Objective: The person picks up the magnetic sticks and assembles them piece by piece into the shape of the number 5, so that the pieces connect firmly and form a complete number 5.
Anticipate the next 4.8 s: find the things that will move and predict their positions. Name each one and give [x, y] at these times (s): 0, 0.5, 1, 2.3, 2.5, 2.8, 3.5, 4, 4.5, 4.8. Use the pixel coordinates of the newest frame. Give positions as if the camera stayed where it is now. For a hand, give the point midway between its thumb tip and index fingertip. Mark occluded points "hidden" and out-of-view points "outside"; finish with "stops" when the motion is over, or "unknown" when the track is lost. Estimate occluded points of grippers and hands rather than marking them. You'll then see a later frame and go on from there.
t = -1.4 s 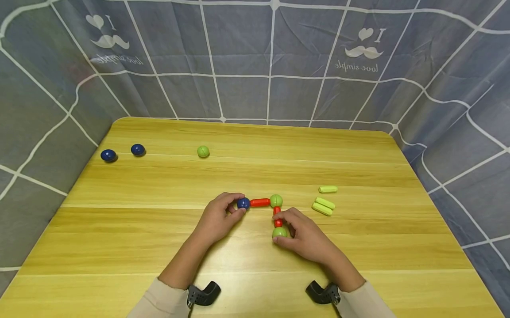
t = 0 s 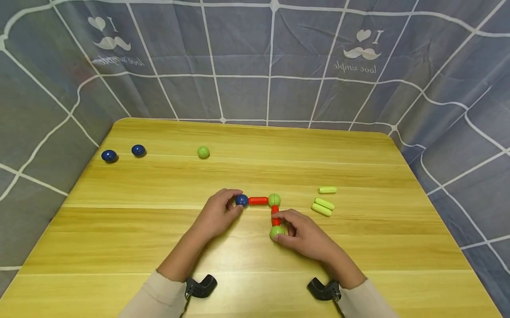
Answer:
magnetic assembly of red sticks with blue and green balls: [273, 202] [270, 187] [267, 171] [268, 159] stops
left hand: [240, 201] [238, 187] [236, 169] [237, 155] stops
right hand: [270, 228] [268, 210] [266, 190] [268, 175] [277, 177] [299, 186] [324, 217] [319, 217] stops

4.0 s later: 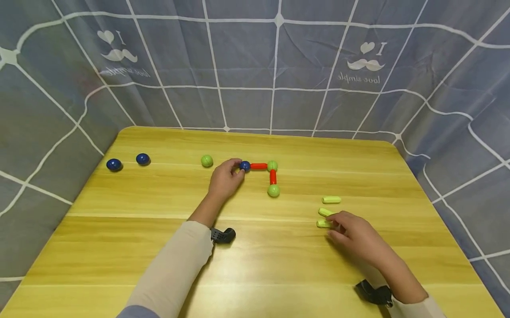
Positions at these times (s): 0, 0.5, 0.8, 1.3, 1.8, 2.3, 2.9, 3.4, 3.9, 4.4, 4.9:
yellow-green magnetic stick: [327, 224] [326, 223] [325, 222] [319, 228] [305, 216] [289, 198] [274, 187] [263, 186] stops
right hand: [324, 228] [326, 227] [325, 226] [318, 231] [306, 217] [290, 199] [274, 190] [263, 188] stops

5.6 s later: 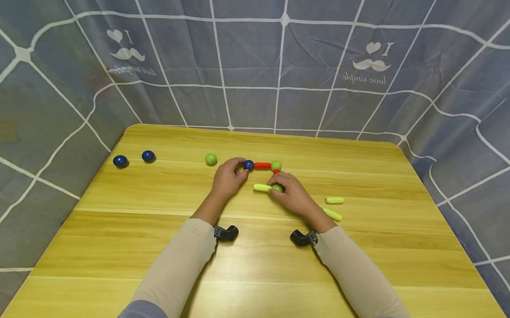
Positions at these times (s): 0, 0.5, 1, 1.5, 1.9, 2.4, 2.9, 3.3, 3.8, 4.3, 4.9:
green magnetic ball: [211, 159] [211, 159] [211, 159] [211, 159] [211, 159] [211, 159] [211, 159] [211, 159] [213, 160] [216, 164] [229, 175]
left hand: [244, 166] [244, 166] [245, 166] [246, 165] [242, 165] [217, 155] [207, 154] [207, 158] [210, 158] [215, 161] [229, 174]

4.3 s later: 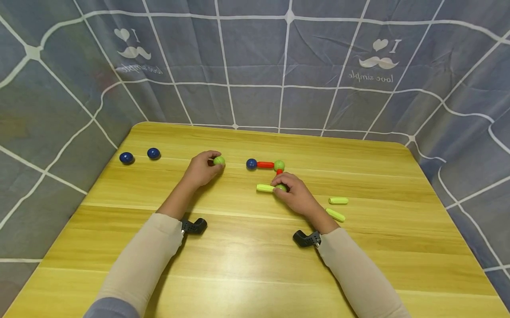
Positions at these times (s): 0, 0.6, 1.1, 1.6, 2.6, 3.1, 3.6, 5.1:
green magnetic ball: [219, 162] [232, 173] [243, 179] [248, 184] [249, 189] stops
left hand: [218, 160] [232, 173] [243, 180] [248, 185] stops

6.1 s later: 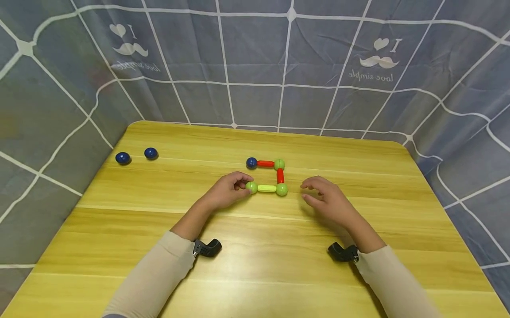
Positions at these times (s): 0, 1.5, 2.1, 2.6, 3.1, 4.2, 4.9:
yellow-green magnetic stick: hidden [332, 213] [325, 209] [313, 207] [299, 205] [265, 204] [253, 203]
right hand: [299, 193] [329, 215] [323, 210] [310, 208] [296, 204] [263, 202] [251, 200]

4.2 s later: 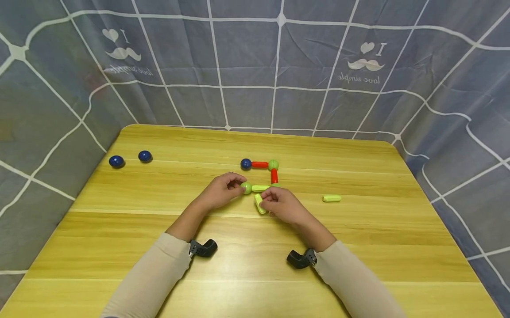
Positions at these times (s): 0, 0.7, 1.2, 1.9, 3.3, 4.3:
yellow-green magnetic stick: [260, 204] [248, 204] stops
left hand: [242, 186] [243, 186] [243, 185] [242, 185] [242, 185] [191, 162]
right hand: [257, 202] [246, 201] [246, 200] [245, 198] [246, 188] [245, 188]

